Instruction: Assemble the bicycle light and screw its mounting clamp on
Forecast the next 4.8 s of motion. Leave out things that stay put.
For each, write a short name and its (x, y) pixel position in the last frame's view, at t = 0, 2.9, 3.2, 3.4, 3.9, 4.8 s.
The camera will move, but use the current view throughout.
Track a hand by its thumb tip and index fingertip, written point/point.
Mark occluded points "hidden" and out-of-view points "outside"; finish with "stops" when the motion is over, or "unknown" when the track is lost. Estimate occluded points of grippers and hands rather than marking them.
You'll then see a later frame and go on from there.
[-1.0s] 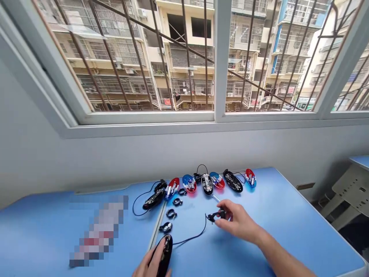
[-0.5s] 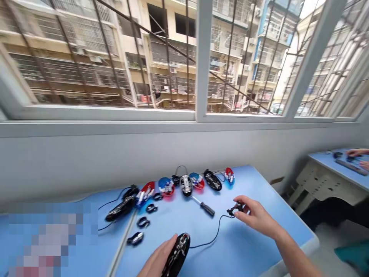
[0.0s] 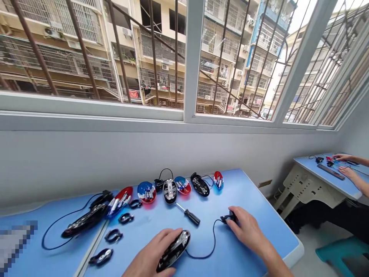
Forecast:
black wired switch button: (231, 219) (223, 217) stops
blue and silver battery: hidden (210, 180) (200, 190) (193, 202) (180, 227) (177, 233)
right hand: (231, 219)/(228, 210) (209, 179)/(210, 180) (199, 191)/(199, 183) (192, 207)/(190, 193) (181, 234)/(178, 223) (180, 237)/(170, 238)

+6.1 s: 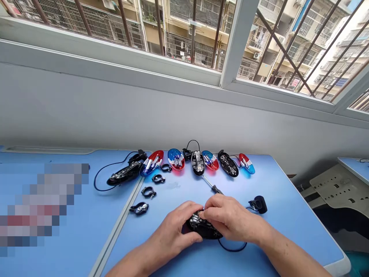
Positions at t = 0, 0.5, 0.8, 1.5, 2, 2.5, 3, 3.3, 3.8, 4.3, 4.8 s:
black oval bicycle light base: (204, 226) (202, 226) (206, 230) (208, 233) (209, 234) (209, 231) (207, 228) (206, 229) (205, 230) (205, 229) (206, 232)
left hand: (195, 235)/(207, 220) (195, 237)/(207, 220) (196, 241)/(207, 228) (195, 242)/(214, 217) (196, 242)/(215, 216) (196, 240)/(213, 215) (197, 239)/(209, 224) (195, 242)/(206, 227) (194, 243)/(200, 229) (193, 243)/(202, 226) (192, 247)/(201, 232)
right hand: (211, 218)/(199, 221) (215, 226)/(200, 225) (208, 220)/(204, 225) (204, 222)/(206, 212) (206, 222)/(207, 213) (208, 223)/(211, 214) (223, 236)/(213, 222) (219, 245)/(211, 222) (218, 241)/(212, 228) (217, 240)/(212, 227) (219, 222)/(215, 228)

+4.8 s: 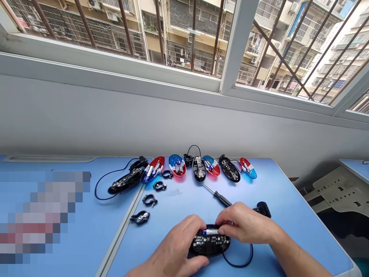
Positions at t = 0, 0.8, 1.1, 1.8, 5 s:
black oval bicycle light base: (209, 242) (210, 244) (208, 238) (216, 224) hidden
blue and silver battery: (210, 232) (210, 233) (208, 229) (206, 253) (206, 253)
left hand: (195, 258)/(204, 241) (195, 260)/(203, 243) (197, 252)/(202, 236) (201, 256)/(213, 231) unknown
right hand: (222, 231)/(218, 237) (221, 231)/(218, 239) (219, 225)/(215, 225) (210, 203)/(207, 198) (245, 156)/(244, 151)

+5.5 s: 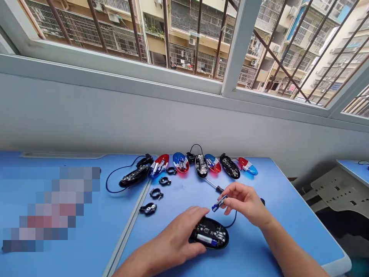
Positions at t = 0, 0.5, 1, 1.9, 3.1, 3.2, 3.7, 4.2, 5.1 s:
blue and silver battery: (219, 203) (219, 213) (215, 217) (214, 213) (216, 219) (216, 221) (220, 219) stops
left hand: (197, 249)/(212, 216) (197, 245)/(209, 225) (200, 245)/(213, 225) (201, 247)/(217, 208) (199, 250)/(215, 206) (198, 250)/(214, 205) (200, 254)/(213, 203) (202, 253)/(213, 204) (202, 251)/(216, 203)
right hand: (223, 202)/(222, 198) (219, 208)/(219, 204) (216, 213)/(208, 209) (218, 209)/(213, 206) (217, 217)/(210, 214) (217, 218)/(208, 214) (214, 221)/(207, 217) (214, 223)/(206, 220) (221, 210)/(215, 208)

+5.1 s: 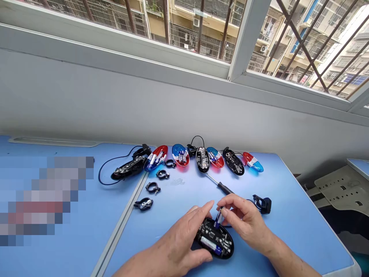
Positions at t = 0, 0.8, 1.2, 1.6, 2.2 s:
blue and silver battery: (219, 219) (219, 219) (216, 222) (215, 226) (215, 232)
left hand: (201, 253)/(217, 203) (201, 255)/(218, 203) (203, 255)/(216, 203) (202, 268)/(216, 206) (206, 262)/(213, 201)
right hand: (223, 211)/(217, 208) (222, 224)/(212, 213) (220, 227)/(208, 220) (219, 232)/(206, 224) (219, 228)/(205, 225)

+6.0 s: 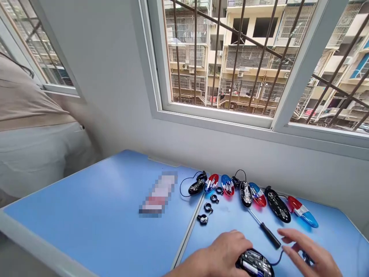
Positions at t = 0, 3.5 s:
right hand: (291, 249)/(283, 229) (298, 210)/(298, 204)

